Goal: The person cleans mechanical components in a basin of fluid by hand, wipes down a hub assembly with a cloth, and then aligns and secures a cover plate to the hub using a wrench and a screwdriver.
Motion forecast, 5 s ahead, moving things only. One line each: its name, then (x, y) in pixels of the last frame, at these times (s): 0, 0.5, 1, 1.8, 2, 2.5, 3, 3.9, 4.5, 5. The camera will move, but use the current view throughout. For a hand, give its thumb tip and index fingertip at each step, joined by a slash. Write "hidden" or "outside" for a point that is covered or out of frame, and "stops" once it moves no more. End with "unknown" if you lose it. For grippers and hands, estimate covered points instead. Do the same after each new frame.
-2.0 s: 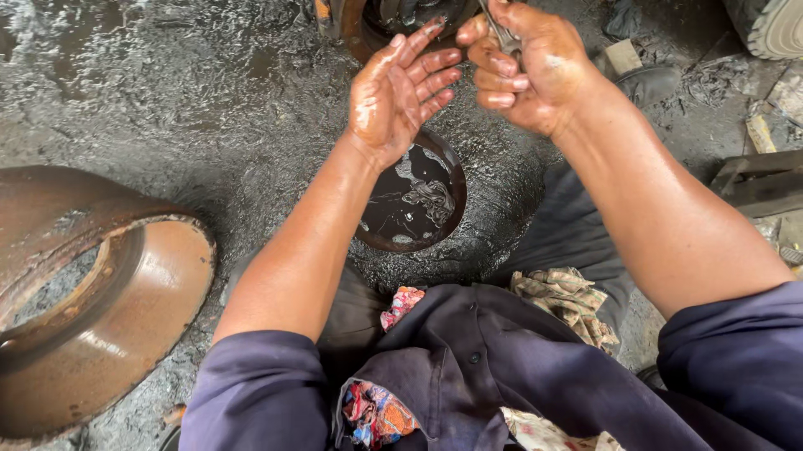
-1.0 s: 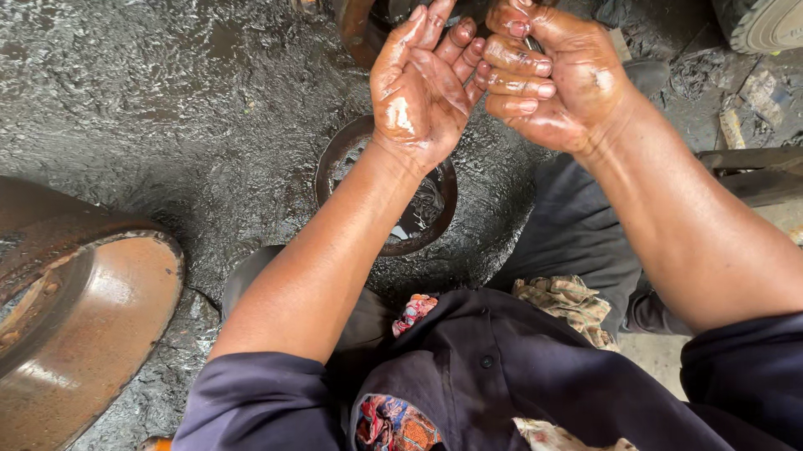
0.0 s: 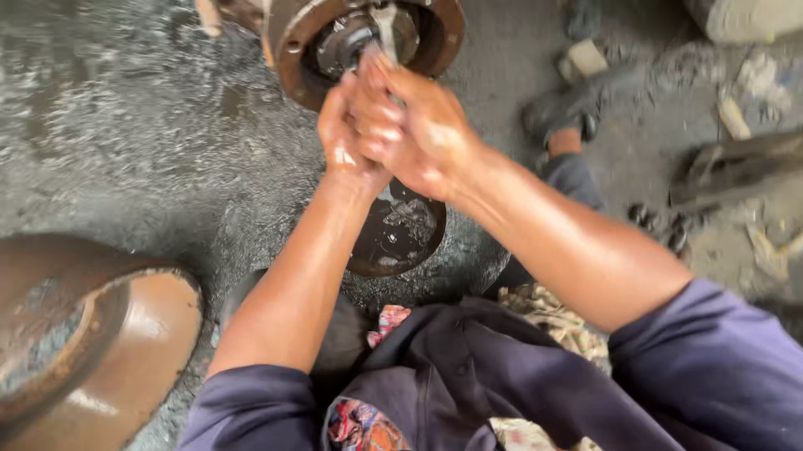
steel open-end wrench: (386, 35) outside outside outside outside outside outside outside hidden hidden
dirty printed plastic packet: hidden (243, 424) (243, 424) (243, 424) (243, 424) (162, 404) hidden hidden (198, 149) (198, 149)
round dark metal cover plate: hidden hidden outside outside outside outside outside (294, 444) hidden hidden
left hand: (346, 69)/(379, 60) (127, 443)/(141, 398) outside outside (282, 444)/(268, 421) (190, 386)/(180, 391) (249, 412)/(240, 424) outside (323, 271)/(301, 267) (382, 222)/(361, 222)

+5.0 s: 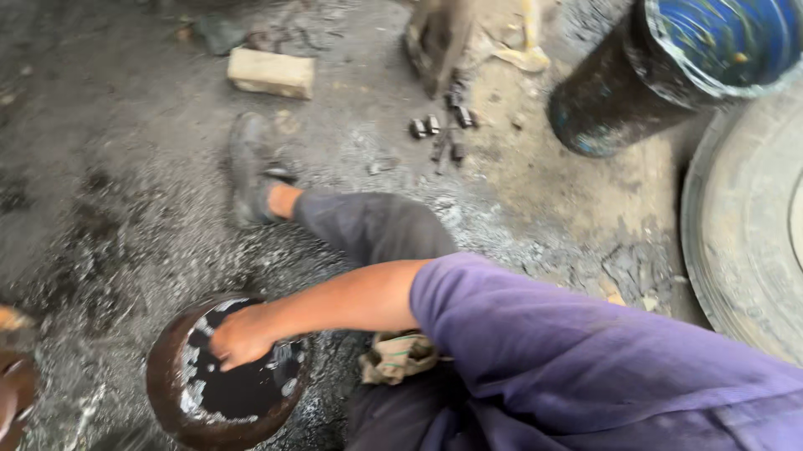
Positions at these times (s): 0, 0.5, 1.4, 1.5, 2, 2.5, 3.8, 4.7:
round dark metal cover plate: hidden (103, 353) (70, 366) (79, 366) (34, 379) (55, 383) (28, 378) (119, 375)
small oil-soaked cleaning rag: hidden (249, 279) (188, 275) (217, 280) (108, 356) (198, 264) (175, 311) (180, 269)
left hand: (185, 378)/(170, 391) (185, 355)/(176, 366) (184, 354)/(160, 350) (192, 355)/(173, 346) (185, 355)/(177, 345) (186, 366)/(163, 353) (156, 366)/(168, 354) (196, 364)/(206, 359)
right hand: (229, 372)/(233, 358) (278, 294)/(253, 293) (227, 288)/(196, 285) (225, 284)/(208, 282) (141, 363)/(114, 364) (205, 275)/(195, 264) (199, 334)/(162, 318) (223, 279)/(194, 282)

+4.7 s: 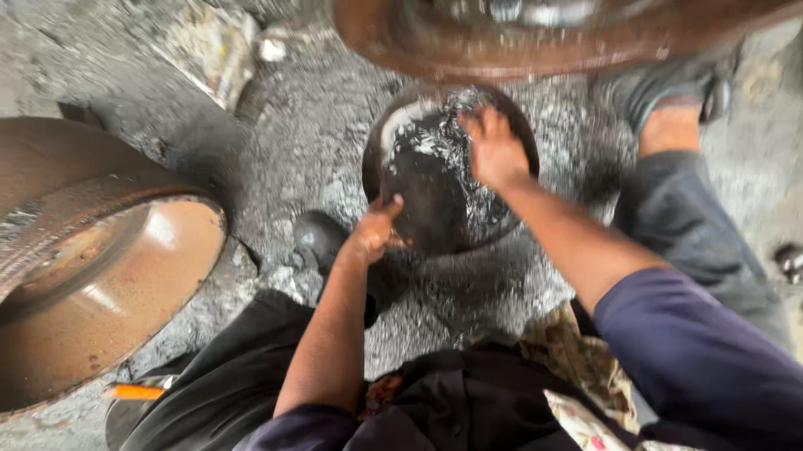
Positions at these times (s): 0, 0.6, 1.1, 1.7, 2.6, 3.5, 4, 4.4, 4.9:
round dark metal cover plate: (424, 200) (430, 189) (443, 166) (411, 185) (418, 187) (406, 193) (414, 184) (422, 159) (438, 187)
small oil-soaked cleaning rag: (469, 116) (403, 165) (510, 167) (448, 177) (402, 150) (430, 169) (445, 179) (412, 193) (416, 149)
left hand: (400, 200)/(396, 194) (430, 213)/(409, 187) (419, 198)/(408, 168) (389, 183)/(393, 180) (379, 182)/(413, 173) (375, 180)/(373, 182) (382, 179)/(392, 171) (369, 180)/(387, 167) (389, 175)/(409, 168)
right hand: (483, 163)/(464, 137) (416, 187)/(396, 161) (484, 171)/(491, 167) (444, 204)/(431, 178) (401, 185)/(391, 151) (474, 187)/(441, 167) (440, 194)/(442, 176) (437, 212)/(423, 182) (423, 160)/(416, 125)

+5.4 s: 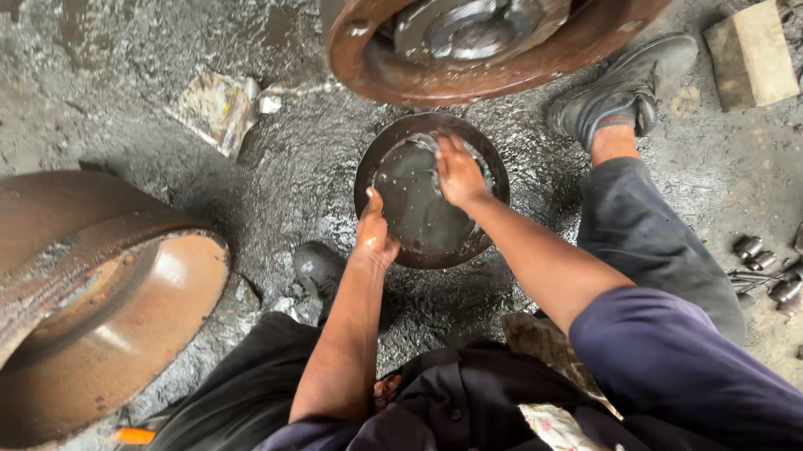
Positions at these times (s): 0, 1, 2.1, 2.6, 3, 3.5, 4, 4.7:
round dark metal cover plate: (420, 198) (388, 205) (433, 194) (434, 181) (408, 191) (402, 200) (412, 180) (425, 199)
small oil-soaked cleaning rag: (429, 147) (419, 193) (433, 190) (443, 166) (441, 174) (438, 183) (462, 228) (458, 223)
left hand: (369, 188)/(390, 188) (375, 195)/(382, 194) (424, 204)/(416, 169) (453, 206)/(445, 188) (383, 187)/(387, 183) (382, 205)/(379, 194) (372, 202)/(376, 198) (379, 199)/(399, 197)
right hand: (439, 155)/(434, 142) (423, 201)/(421, 194) (416, 188)/(421, 179) (433, 165)/(439, 175) (406, 213)/(388, 183) (443, 191)/(448, 170) (466, 175)/(456, 176) (410, 242)/(392, 199)

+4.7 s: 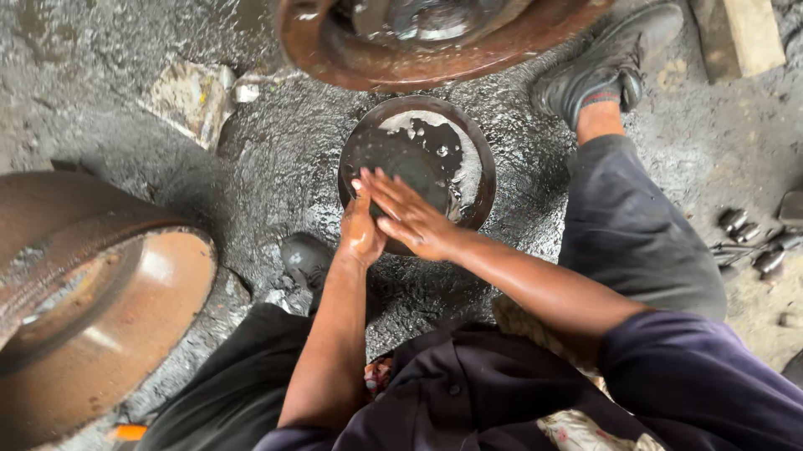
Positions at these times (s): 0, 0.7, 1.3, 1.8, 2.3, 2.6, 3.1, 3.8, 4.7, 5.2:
round dark metal cover plate: (401, 182) (371, 192) (389, 199) (397, 192) (397, 195) (390, 194) (412, 187) (403, 175) (383, 182) (416, 169)
small oil-soaked cleaning rag: (437, 205) (435, 203) (436, 195) (359, 187) (363, 177) (429, 144) (469, 166) (371, 193) (466, 182) (394, 219)
left hand: (356, 184)/(377, 182) (348, 190)/(349, 184) (354, 202)/(370, 195) (354, 199)/(371, 190) (346, 194)/(367, 187) (344, 194)/(365, 187) (367, 195)/(371, 209) (388, 205)/(396, 187) (374, 193)/(371, 185) (382, 199)/(391, 194)
right hand: (383, 221)/(365, 181) (443, 214)/(440, 206) (425, 184)/(415, 181) (368, 215)/(356, 189) (369, 211)/(354, 181) (415, 164)/(419, 138) (441, 181)/(446, 169) (375, 207)/(359, 182) (460, 176)/(447, 172) (373, 207)/(368, 203)

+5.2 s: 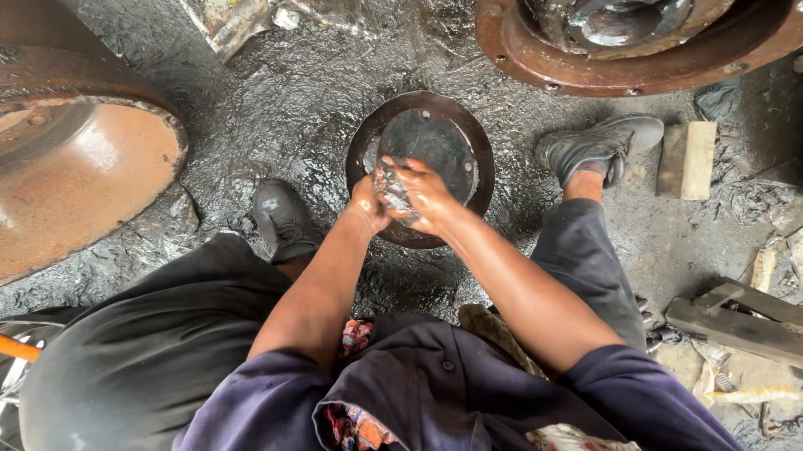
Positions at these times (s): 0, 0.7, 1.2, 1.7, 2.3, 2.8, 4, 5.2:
round dark metal cover plate: (427, 157) (392, 172) (433, 160) (386, 167) (387, 168) (422, 157) (445, 155) (446, 160)
small oil-soaked cleaning rag: (394, 192) (446, 193) (455, 183) (446, 192) stops
left hand: (384, 170)/(394, 170) (397, 170)/(381, 151) (382, 163)/(368, 159) (386, 164)/(381, 151) (379, 168)/(368, 163) (413, 167)/(410, 155) (402, 138)/(424, 133) (402, 132)/(424, 135)
right hand: (393, 168)/(386, 163) (451, 185)/(447, 182) (465, 169)/(465, 165) (409, 176)/(409, 173) (422, 140)/(406, 151) (427, 132)/(437, 105) (475, 194)/(489, 196) (464, 198)/(484, 200)

